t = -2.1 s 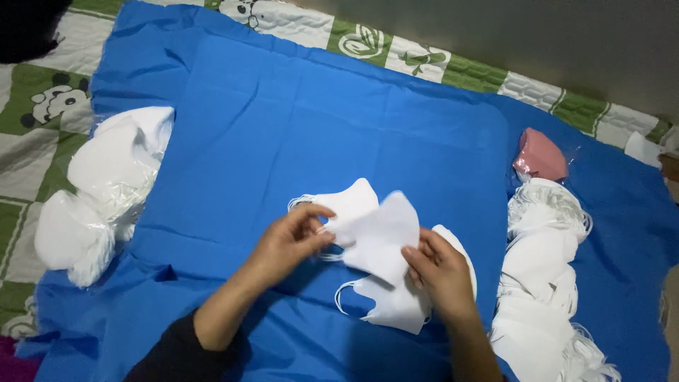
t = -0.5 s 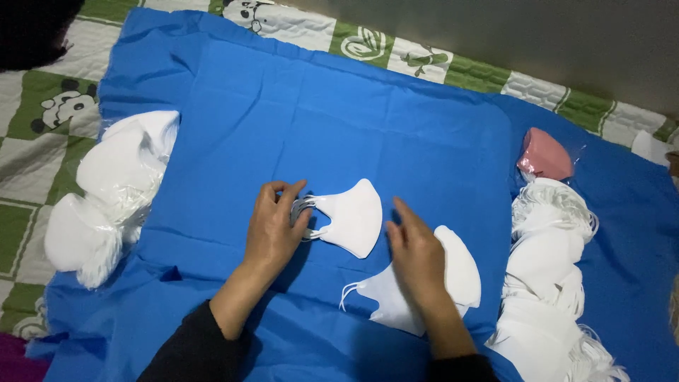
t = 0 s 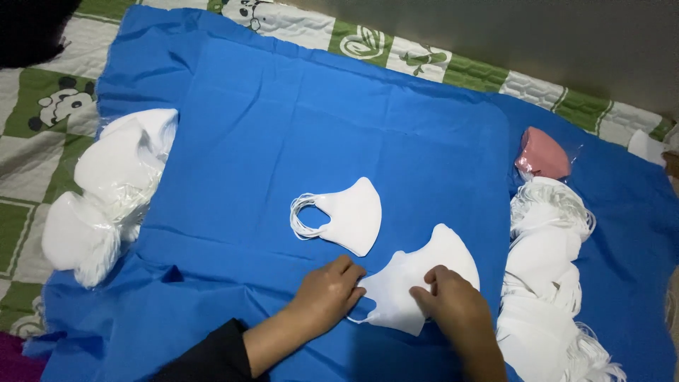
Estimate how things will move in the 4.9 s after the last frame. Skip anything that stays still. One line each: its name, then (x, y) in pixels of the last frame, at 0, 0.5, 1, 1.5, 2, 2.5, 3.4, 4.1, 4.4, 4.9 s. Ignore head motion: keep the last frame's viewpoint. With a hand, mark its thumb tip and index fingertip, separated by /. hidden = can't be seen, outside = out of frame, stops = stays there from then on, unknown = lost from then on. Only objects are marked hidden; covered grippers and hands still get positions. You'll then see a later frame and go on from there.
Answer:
white face mask: (397, 294) (399, 294) (371, 240) (354, 215) (352, 216) (353, 215) (352, 209) (352, 209) (352, 209) hidden
white face mask: (450, 255) (450, 255) (450, 255) (450, 255) (450, 255) (450, 255) (440, 264) (389, 277) (371, 241) (356, 217)
left hand: (359, 288)/(361, 274) (363, 298)/(361, 290) (321, 232)/(326, 222) (297, 210)/(309, 206) (299, 212)/(307, 205) (301, 214)/(305, 202) (357, 264)/(360, 257) (363, 284)/(369, 269) (339, 245)/(340, 225) (308, 205)/(309, 196)
right hand: (416, 294)/(428, 291) (418, 292)/(420, 289) (393, 254)/(393, 231) (375, 224)/(374, 206) (373, 223)/(372, 204) (372, 224)/(373, 203) (447, 267)/(467, 245) (413, 269)/(406, 261) (395, 250)/(408, 211) (379, 226)/(382, 201)

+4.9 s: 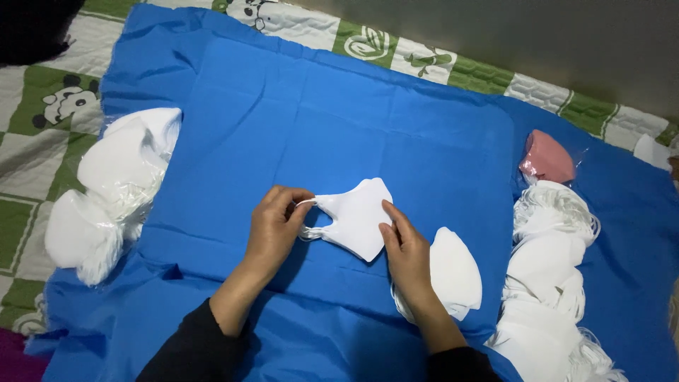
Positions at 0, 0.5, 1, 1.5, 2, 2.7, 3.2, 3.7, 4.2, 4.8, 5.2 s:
white face mask: (454, 270) (454, 270) (454, 270) (454, 270) (435, 268) (435, 268) (395, 289) (372, 227) (357, 221) stops
left hand: (311, 206)/(312, 197) (308, 207)/(308, 191) (306, 212)/(307, 193) (326, 222)/(330, 202) (371, 310)/(379, 305) (372, 308)/(382, 300) (370, 286)/(368, 282) (317, 226)/(316, 202) (307, 208)/(307, 197) (305, 216)/(306, 197) (314, 217)/(306, 186)
right hand: (382, 227)/(384, 203) (377, 224)/(377, 203) (378, 225)/(377, 205) (402, 228)/(409, 205) (441, 269)/(461, 241) (440, 270)/(462, 238) (403, 284)/(400, 267) (389, 244)/(413, 204) (373, 235)/(376, 210) (370, 237)/(372, 215) (374, 236)/(382, 213)

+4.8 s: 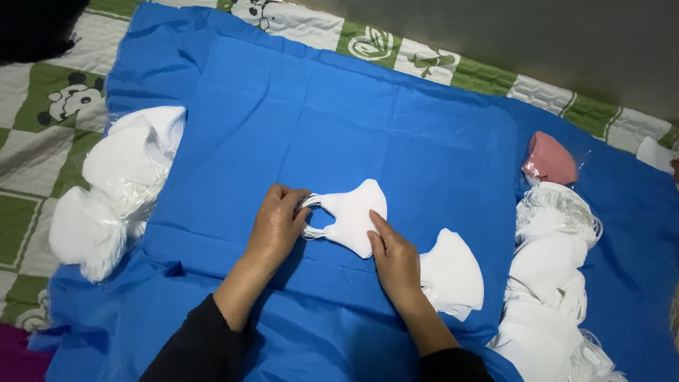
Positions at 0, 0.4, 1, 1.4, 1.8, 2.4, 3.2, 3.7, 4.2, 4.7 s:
white face mask: (453, 271) (453, 271) (436, 267) (437, 266) (436, 265) (423, 294) (359, 215) stops
left hand: (307, 213)/(307, 194) (315, 214)/(308, 183) (375, 311)/(380, 305) (373, 308)/(379, 299) (374, 307)/(381, 299) (386, 300)/(389, 253) (311, 207)/(314, 193) stops
right hand: (371, 235)/(373, 212) (375, 233)/(383, 211) (442, 273)/(463, 245) (442, 271)/(466, 241) (444, 272)/(472, 230) (441, 288)/(436, 273) (381, 232)/(385, 204) (375, 229)/(379, 207) (374, 232)/(380, 209) (380, 230)/(392, 204)

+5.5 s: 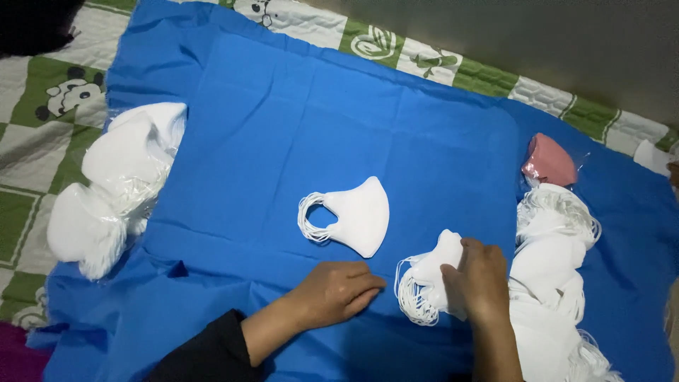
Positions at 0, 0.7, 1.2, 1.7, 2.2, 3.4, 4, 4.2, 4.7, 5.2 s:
white face mask: (438, 266) (436, 267) (419, 296) (379, 228) (362, 213) (364, 218) stops
white face mask: hidden hidden (460, 261) (460, 261) (460, 261) (460, 261) (441, 267) (440, 267) (439, 266) (411, 289)
left hand: (372, 292)/(382, 284) (374, 296)/(382, 290) (387, 312)/(392, 255) (328, 229)/(331, 204) (311, 206)/(312, 194) (334, 245)/(341, 232) (371, 328)/(381, 315) (370, 327)/(381, 312) (371, 323)/(383, 309) (385, 303)/(388, 269)
right hand: (446, 271)/(466, 245) (447, 271)/(468, 242) (437, 284)/(429, 273) (395, 249)/(418, 204) (378, 227)/(385, 202) (443, 254)/(455, 230) (446, 273)/(468, 246) (446, 272)/(468, 249) (447, 272)/(473, 250) (436, 273)/(430, 264)

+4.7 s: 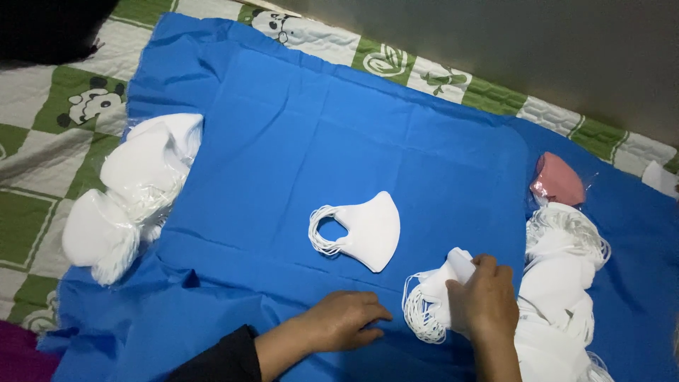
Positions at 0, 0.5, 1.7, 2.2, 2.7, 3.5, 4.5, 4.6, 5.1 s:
white face mask: (446, 281) (418, 304) (371, 231) (370, 230) (376, 229) stops
white face mask: hidden (474, 284) (474, 284) (474, 284) (463, 284) (454, 284) (446, 293) (441, 297) (438, 292)
left hand: (375, 334)/(387, 321) (390, 315)/(393, 281) (321, 224)/(327, 207) (320, 224)/(329, 208) (337, 233)/(338, 212) (379, 316)/(388, 307) (391, 308)/(404, 288) (401, 319)/(404, 261) (384, 322)/(389, 315)
right hand: (452, 286)/(479, 264) (441, 287)/(435, 277) (390, 239)/(390, 220) (389, 239)/(388, 221) (429, 271)/(440, 243) (452, 293)/(478, 265) (463, 291)/(464, 267) (454, 295)/(454, 272) (457, 289)/(452, 286)

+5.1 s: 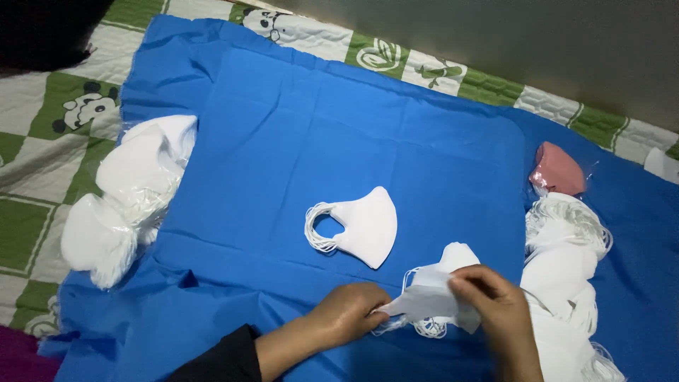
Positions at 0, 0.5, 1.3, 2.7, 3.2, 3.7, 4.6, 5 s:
white face mask: (433, 286) (467, 271) (381, 238) (368, 224) (368, 224) (368, 224) hidden hidden
white face mask: hidden (418, 286) (405, 293) (405, 293) (416, 283) (413, 288) (370, 226) (367, 225)
left hand: (382, 318)/(387, 312) (401, 310)/(395, 267) (327, 222)/(330, 203) (314, 228)/(316, 199) (378, 295)/(384, 289) (377, 302)/(377, 295) (318, 214)/(326, 201) (318, 220)/(324, 200)
right hand: (454, 283)/(450, 281) (492, 268)/(496, 264) (402, 251)/(408, 224) (398, 232)/(404, 207) (438, 288)/(446, 253) (437, 288)/(437, 281) (395, 235)/(396, 213) (391, 232)/(391, 213)

